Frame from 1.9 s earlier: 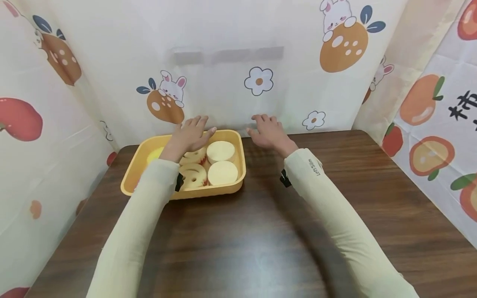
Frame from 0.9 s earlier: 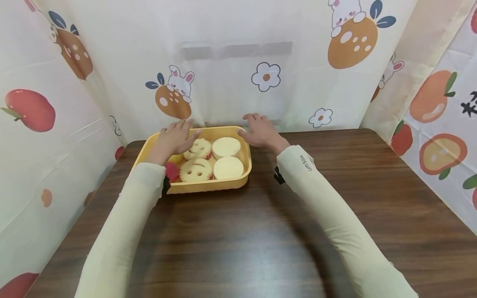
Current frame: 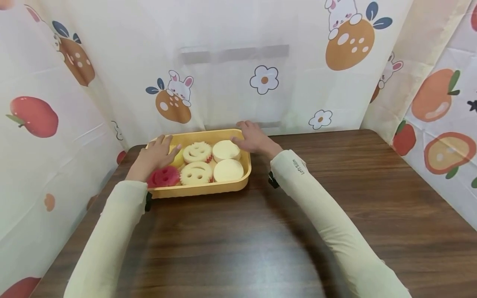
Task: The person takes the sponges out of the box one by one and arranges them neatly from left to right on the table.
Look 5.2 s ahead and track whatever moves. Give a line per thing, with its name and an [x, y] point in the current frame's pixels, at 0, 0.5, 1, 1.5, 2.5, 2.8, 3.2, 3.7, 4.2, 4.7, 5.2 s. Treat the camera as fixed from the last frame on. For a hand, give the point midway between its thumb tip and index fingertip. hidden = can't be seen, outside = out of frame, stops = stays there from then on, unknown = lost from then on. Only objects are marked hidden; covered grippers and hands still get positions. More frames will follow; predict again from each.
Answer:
left hand: [175, 141] [164, 146] [158, 148] [154, 148] [147, 155] stops
right hand: [234, 131] [232, 134] [228, 135] [224, 138] unknown

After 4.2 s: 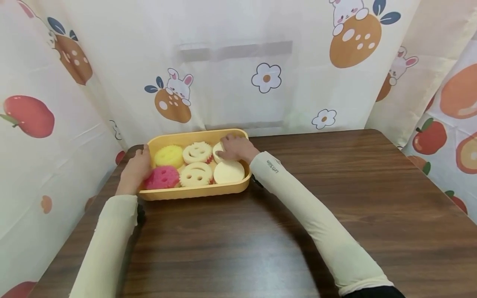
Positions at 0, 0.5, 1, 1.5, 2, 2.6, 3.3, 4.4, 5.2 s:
round cream sponge: [224, 152] [224, 152] [224, 150] [223, 149] [223, 149] [222, 148] [223, 147] [225, 141] [236, 132]
right hand: [219, 145] [219, 147] [219, 145] [220, 142] [220, 140] [221, 137] [221, 135] [228, 128] [242, 118]

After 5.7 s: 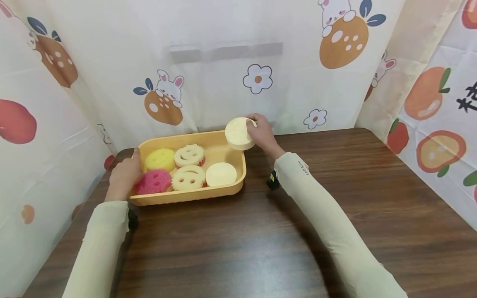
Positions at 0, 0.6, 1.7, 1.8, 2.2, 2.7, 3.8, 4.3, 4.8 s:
round cream sponge: [240, 133] [249, 135] [259, 145] [259, 146] [259, 149] [258, 152] stops
right hand: [246, 119] [256, 119] [266, 131] [265, 131] [265, 134] [263, 137] [262, 139] [264, 135] [264, 133]

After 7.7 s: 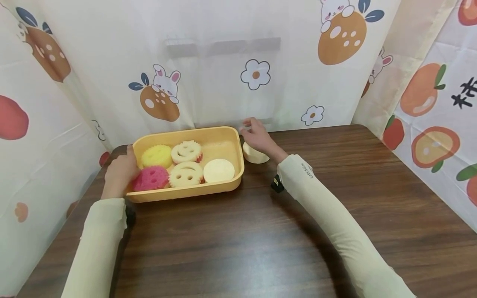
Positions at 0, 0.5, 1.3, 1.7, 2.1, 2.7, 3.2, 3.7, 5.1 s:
right hand: [241, 125] [238, 123] [223, 129] [218, 131] [213, 134] [207, 139] [205, 148] [204, 153] [204, 166]

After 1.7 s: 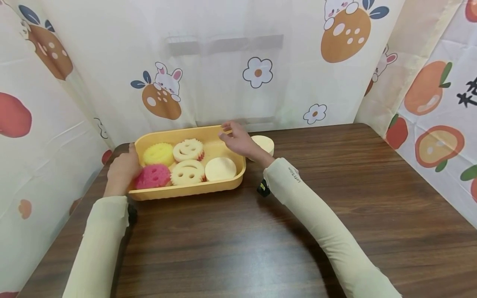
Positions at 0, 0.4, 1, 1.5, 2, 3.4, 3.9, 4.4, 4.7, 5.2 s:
right hand: [220, 130] [214, 133] [209, 138] [207, 146] [206, 151] [205, 164] stops

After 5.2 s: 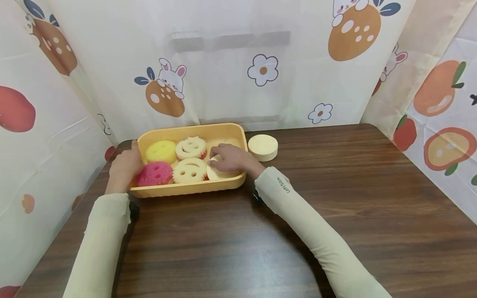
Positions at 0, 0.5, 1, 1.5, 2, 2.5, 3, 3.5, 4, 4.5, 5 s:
round cream sponge: [221, 169] [221, 168] [221, 167] [221, 167] [222, 167] [221, 167] [220, 166] [223, 162] [224, 157] [235, 149] [247, 142]
right hand: [209, 162] [209, 159] [208, 158] [209, 158] [210, 158] [211, 159] [209, 155] [213, 148] [219, 139] [231, 131] [244, 125]

